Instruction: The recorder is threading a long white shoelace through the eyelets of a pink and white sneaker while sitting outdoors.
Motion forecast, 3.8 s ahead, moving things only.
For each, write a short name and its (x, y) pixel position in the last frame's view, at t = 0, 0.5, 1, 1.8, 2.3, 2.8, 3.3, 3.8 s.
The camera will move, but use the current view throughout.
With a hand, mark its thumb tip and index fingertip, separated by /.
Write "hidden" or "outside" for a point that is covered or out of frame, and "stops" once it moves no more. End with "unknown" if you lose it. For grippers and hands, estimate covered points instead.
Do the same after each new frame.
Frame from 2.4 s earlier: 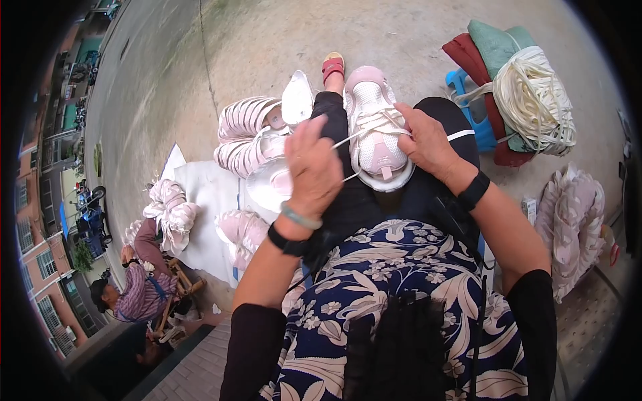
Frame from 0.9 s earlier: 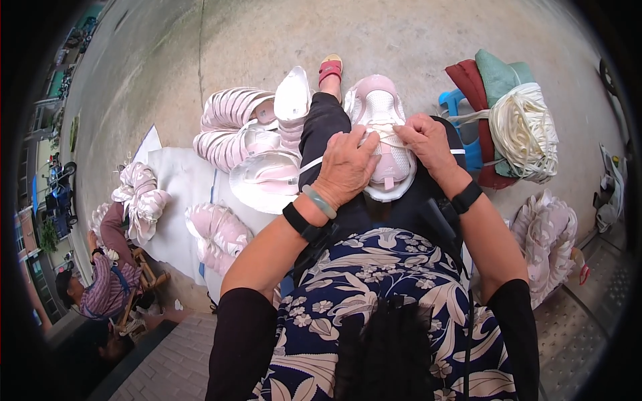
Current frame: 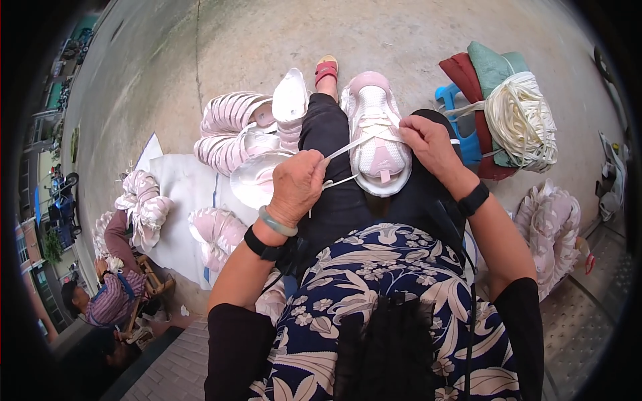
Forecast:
left hand: (324, 161)/(318, 166) (302, 153)/(298, 161) (395, 260)/(408, 249) (288, 222)/(295, 207) (232, 224)/(226, 216) (162, 202)/(165, 206) (346, 146)/(348, 157) (350, 117)/(342, 119)
right hand: (403, 134)/(402, 130) (426, 146)/(428, 146) (399, 128)/(394, 124) (418, 109)/(413, 112) (538, 172)/(537, 164) (559, 177)/(559, 177) (414, 143)/(409, 150) (408, 126)/(406, 128)

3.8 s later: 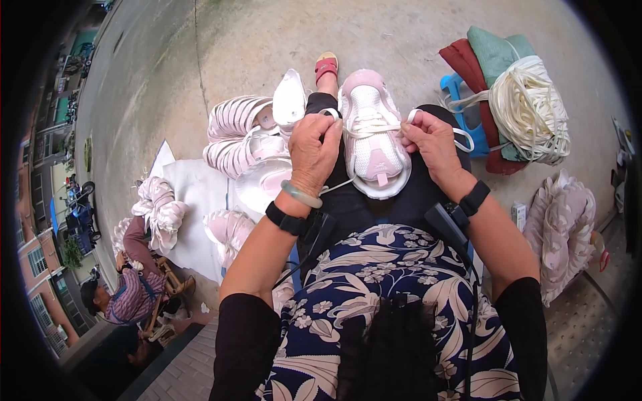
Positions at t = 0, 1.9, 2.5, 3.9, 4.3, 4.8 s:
pink and white sneaker: (374, 134) (374, 135) (374, 134) (362, 122) (369, 136) (370, 136)
left hand: (338, 122)/(331, 125) (339, 128)/(336, 126) (344, 127)/(338, 124) (345, 145)/(347, 137) (347, 148)/(351, 136) (345, 147)/(342, 143)
right hand: (401, 125)/(400, 128) (398, 131)/(407, 130) (399, 131)/(405, 126) (356, 144)/(358, 142) (383, 166)/(383, 163) (501, 206)/(504, 206)

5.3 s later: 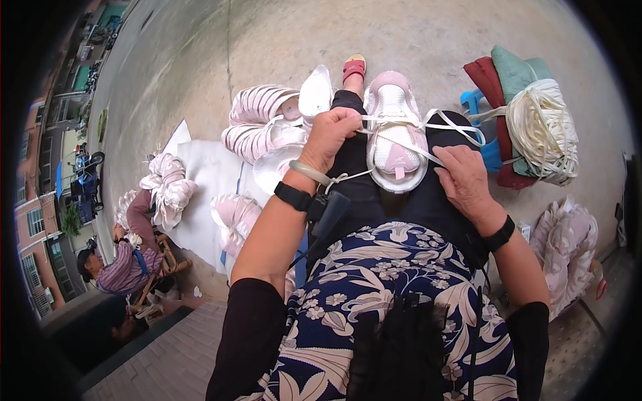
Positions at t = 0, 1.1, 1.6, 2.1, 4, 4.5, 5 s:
long white shoelace: (393, 121) (414, 127) (417, 130) (398, 134) (392, 136) (393, 131) (371, 130)
left hand: (357, 121)/(358, 120) (402, 129)/(400, 126) (411, 136)/(408, 132) (346, 143)/(344, 141) (335, 155)/(336, 148) (319, 136)/(324, 128) (335, 133)/(344, 124)
right hand: (440, 171)/(438, 152) (410, 147)/(419, 127) (422, 143)/(418, 132) (422, 149)/(419, 132) (418, 148)/(420, 141) (422, 136)/(424, 135) (384, 121)/(387, 124)

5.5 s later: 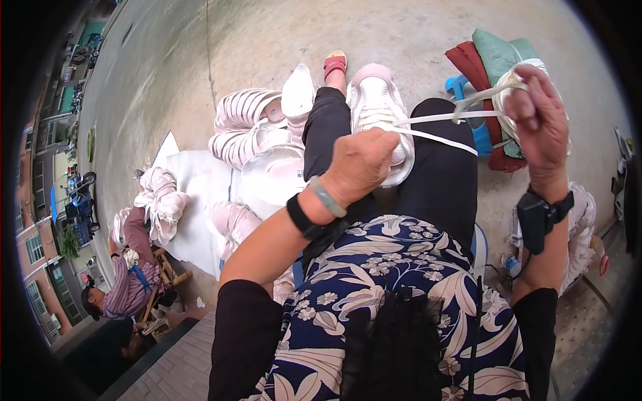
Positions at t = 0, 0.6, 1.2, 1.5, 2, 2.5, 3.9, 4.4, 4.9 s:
long white shoelace: (403, 122) (444, 127) (376, 119) (363, 123) (369, 122) (377, 120) (380, 122) (379, 118) (379, 115)
left hand: (388, 147)/(394, 142) (425, 136)/(428, 133) (167, 117)/(168, 108) (132, 140)/(129, 142) (129, 141)/(131, 141) (353, 136)/(354, 142) (377, 135)/(372, 134) (373, 137)/(372, 133) (373, 133)/(375, 129)
right hand: (534, 80)/(512, 65) (599, 154)/(593, 136) (592, 156)/(589, 142) (583, 152)/(580, 140) (576, 154)/(573, 144) (447, 130)/(441, 128) (397, 137)/(394, 126) (393, 136)/(392, 128) (389, 132)/(388, 129)

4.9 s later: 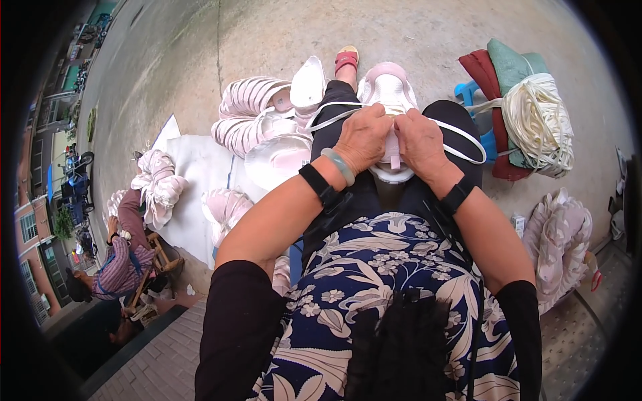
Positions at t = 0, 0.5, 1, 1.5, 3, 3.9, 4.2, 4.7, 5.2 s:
pink and white sneaker: (390, 120) (393, 123) (394, 121) (399, 109) (399, 109) (395, 119) (395, 119) (391, 120) (396, 160)
long white shoelace: (393, 112) (405, 118) (392, 117) (395, 121) (450, 127) (390, 97) (391, 97) (389, 99) (448, 108)
left hand: (385, 129)/(388, 125) (388, 128)/(388, 123) (358, 126)/(362, 115) (358, 120)/(356, 112) (445, 140)/(441, 136) (380, 31)/(387, 43) (380, 29)/(385, 43) (370, 32)/(376, 46) (440, 93)/(442, 90)
right hand: (401, 130)/(400, 127) (467, 144)/(467, 145) (408, 138)/(417, 132) (492, 158)/(500, 161) (472, 131)/(474, 131) (409, 125)/(406, 121) (407, 126)/(405, 121) (405, 125)/(401, 124) (401, 127)/(399, 121)

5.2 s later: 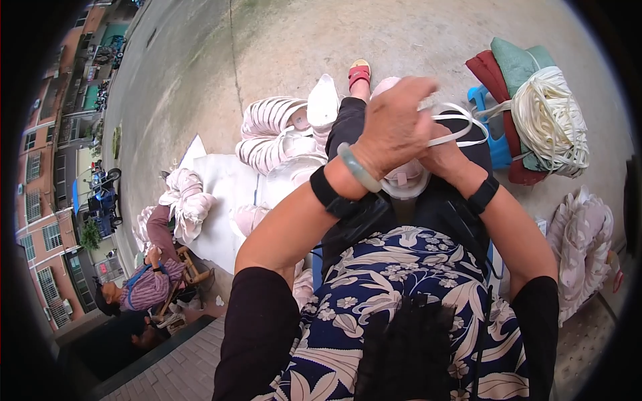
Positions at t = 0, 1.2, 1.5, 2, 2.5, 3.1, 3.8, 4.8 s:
pink and white sneaker: (403, 174) (399, 136) (395, 137) (398, 137) stops
long white shoelace: (448, 118) (407, 137) (392, 138) (398, 142) (399, 140) stops
left hand: (434, 107)/(436, 103) (390, 147)/(385, 142) (293, 149)/(291, 145) (327, 160)/(322, 147) (366, 150)/(368, 148) (336, 169)/(332, 172) (315, 151)/(318, 151) (281, 168)/(278, 170)
right hand: (408, 141)/(405, 135) (410, 147)/(410, 136) (409, 134)/(411, 112) (505, 169)/(505, 174) (432, 147)/(428, 136) (419, 131)/(424, 130) (435, 136)/(441, 140) (487, 141)/(487, 138)

